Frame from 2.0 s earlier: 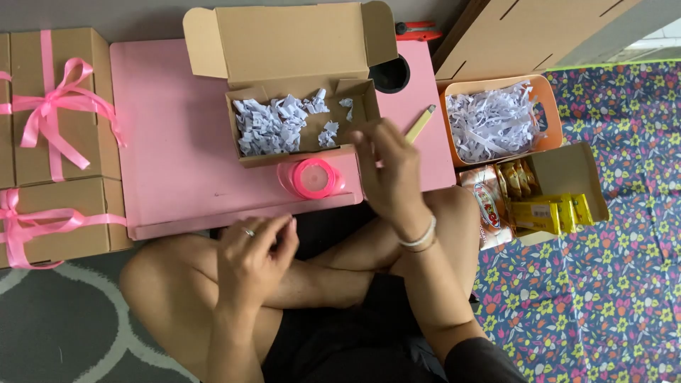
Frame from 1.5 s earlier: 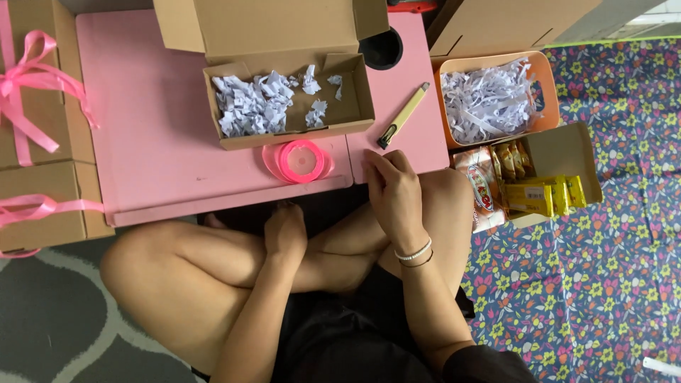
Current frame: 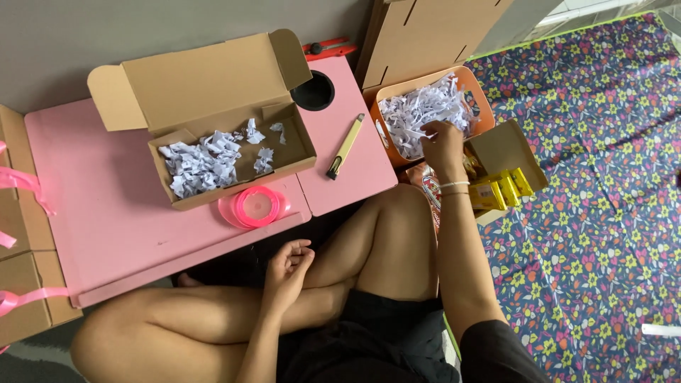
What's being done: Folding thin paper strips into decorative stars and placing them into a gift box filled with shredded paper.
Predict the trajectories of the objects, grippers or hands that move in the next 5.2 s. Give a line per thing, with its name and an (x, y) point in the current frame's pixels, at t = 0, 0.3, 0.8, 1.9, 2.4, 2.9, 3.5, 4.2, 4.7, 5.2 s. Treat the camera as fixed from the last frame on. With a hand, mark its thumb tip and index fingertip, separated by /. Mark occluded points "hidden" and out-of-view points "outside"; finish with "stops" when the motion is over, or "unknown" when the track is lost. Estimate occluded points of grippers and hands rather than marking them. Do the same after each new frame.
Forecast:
white paper strip: hidden hidden (472, 84) (284, 226) (275, 260) (274, 268) (289, 268) (271, 259) (277, 264) (275, 267)
white paper strip: hidden hidden hidden hidden hidden hidden (261, 257) (255, 270) (232, 261) (147, 255)
left hand: (313, 254)/(311, 244) (320, 257)/(316, 246) (321, 259)/(318, 247) (282, 259)/(285, 250) (271, 260)/(279, 251) (269, 256)/(273, 258) (265, 251)/(268, 246) (266, 250)/(265, 245) (238, 249)/(242, 243) (219, 243)/(193, 232)
right hand: (423, 140)/(421, 129) (423, 139)/(420, 127) (467, 86)/(467, 82) (284, 241)/(286, 214) (279, 239)/(280, 225) (277, 231)/(275, 241) (276, 227)/(279, 236) (270, 240)/(271, 228) (274, 243)/(275, 234) (276, 238)/(276, 231)

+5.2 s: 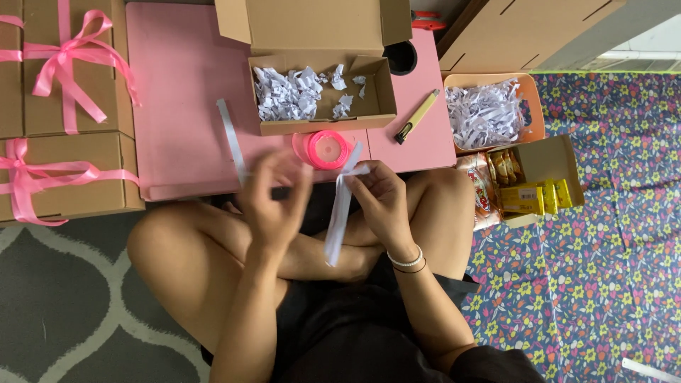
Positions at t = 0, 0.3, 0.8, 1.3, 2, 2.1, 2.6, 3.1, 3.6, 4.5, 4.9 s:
white paper strip: (340, 205) (344, 210) (346, 203) (343, 212) (336, 227) (339, 234) (359, 243) (383, 264) (375, 269) (364, 245) (362, 249)
white paper strip: hidden (321, 207) (238, 152) (260, 220) stops
left hand: (310, 163)/(291, 146) (324, 175)/(323, 170) (294, 158)/(284, 140) (311, 174)/(305, 158) (315, 232)/(297, 216) (337, 220)/(323, 210) (353, 216)/(352, 223) (368, 226)/(370, 208) (375, 219)/(382, 216) (370, 212)/(371, 216) (360, 208)/(366, 213)
right hand: (349, 178)/(349, 172) (344, 182)/(348, 175) (347, 180)/(347, 175) (342, 189)/(342, 182) (326, 214)/(326, 210) (328, 213)/(328, 209) (359, 213)/(365, 199) (376, 217)/(376, 202) (383, 215)/(381, 211) (369, 217)/(372, 209) (365, 216)/(366, 212)

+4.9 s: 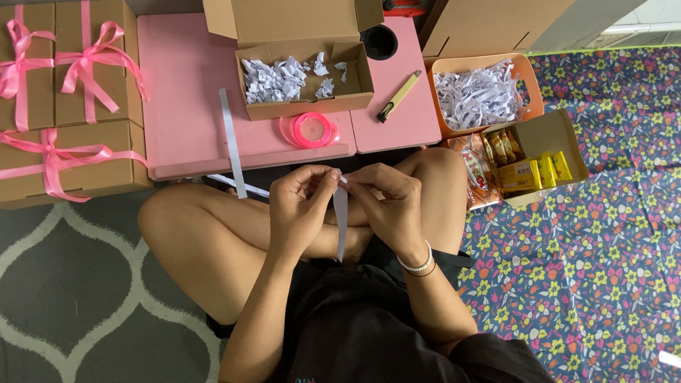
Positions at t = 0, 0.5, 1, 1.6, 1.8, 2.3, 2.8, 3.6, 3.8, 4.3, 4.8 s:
white paper strip: (342, 213) (343, 214) (344, 231) (343, 199) (343, 204) (346, 204) (343, 214) (348, 209) (346, 204) (341, 197) (346, 201)

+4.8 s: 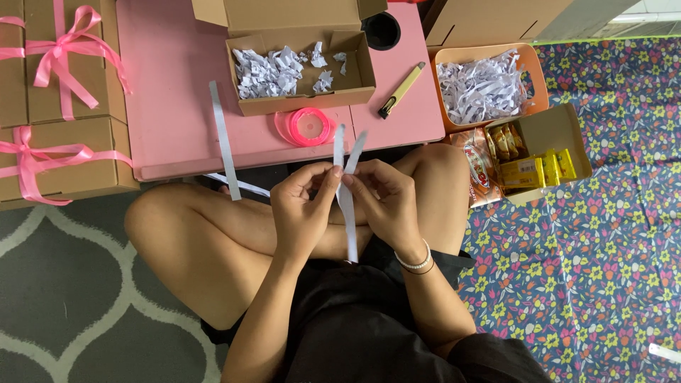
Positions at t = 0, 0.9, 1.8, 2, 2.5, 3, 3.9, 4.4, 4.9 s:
white paper strip: (346, 198) (346, 199) (348, 198) (350, 190) (344, 194) (346, 178) (341, 193) stops

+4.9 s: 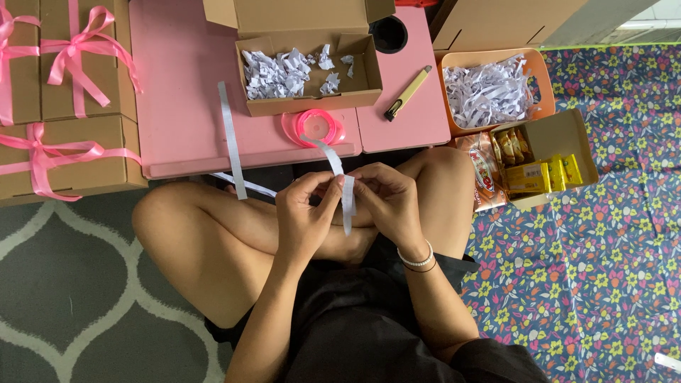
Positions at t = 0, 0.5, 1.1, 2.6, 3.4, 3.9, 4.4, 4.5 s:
white paper strip: (348, 191) (348, 188) (348, 190) (344, 190) (341, 190) (359, 184) (331, 160) (339, 160)
white paper strip: hidden hidden hidden hidden hidden (268, 132) (189, 104) (178, 90)
left hand: (341, 177)/(343, 183) (341, 179)/(343, 181) (342, 180)/(340, 177) (332, 177)/(334, 179) (340, 180)/(340, 178) (277, 159)/(276, 149) (231, 131)/(204, 116) (308, 150)/(291, 127)
right hand: (352, 182)/(350, 180) (350, 179)/(350, 166) (348, 182)/(347, 178) (344, 186)/(341, 173) (343, 186)/(342, 181) (356, 171)/(352, 168) (351, 163)/(342, 165) (357, 158)/(347, 160)

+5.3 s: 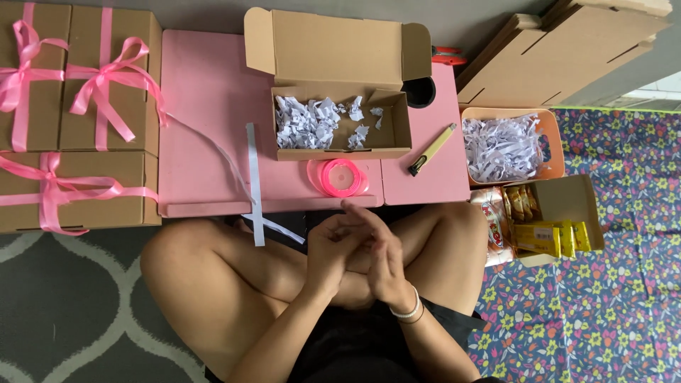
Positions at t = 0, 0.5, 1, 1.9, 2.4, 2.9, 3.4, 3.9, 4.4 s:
white paper strip: hidden hidden hidden (360, 106) (363, 113) (368, 121) stops
white paper strip: (275, 228) (275, 228) (275, 228) (345, 236) (360, 292) (381, 270) (364, 266) (370, 253) (353, 266)
left hand: (368, 229)/(370, 227) (352, 264)/(346, 250) (291, 232)/(292, 229) (340, 238)/(338, 239) (351, 241)/(338, 254) (350, 216)/(355, 212) (350, 208)/(353, 214) (349, 208)/(351, 205) (330, 201)/(328, 194)
right hand: (387, 244)/(349, 204) (448, 218)/(426, 245) (403, 192)/(383, 218) (373, 122)/(360, 109) (351, 131)/(340, 103) (357, 199)/(356, 180) (358, 208)/(360, 206) (354, 209)/(354, 203) (345, 214)/(341, 202)

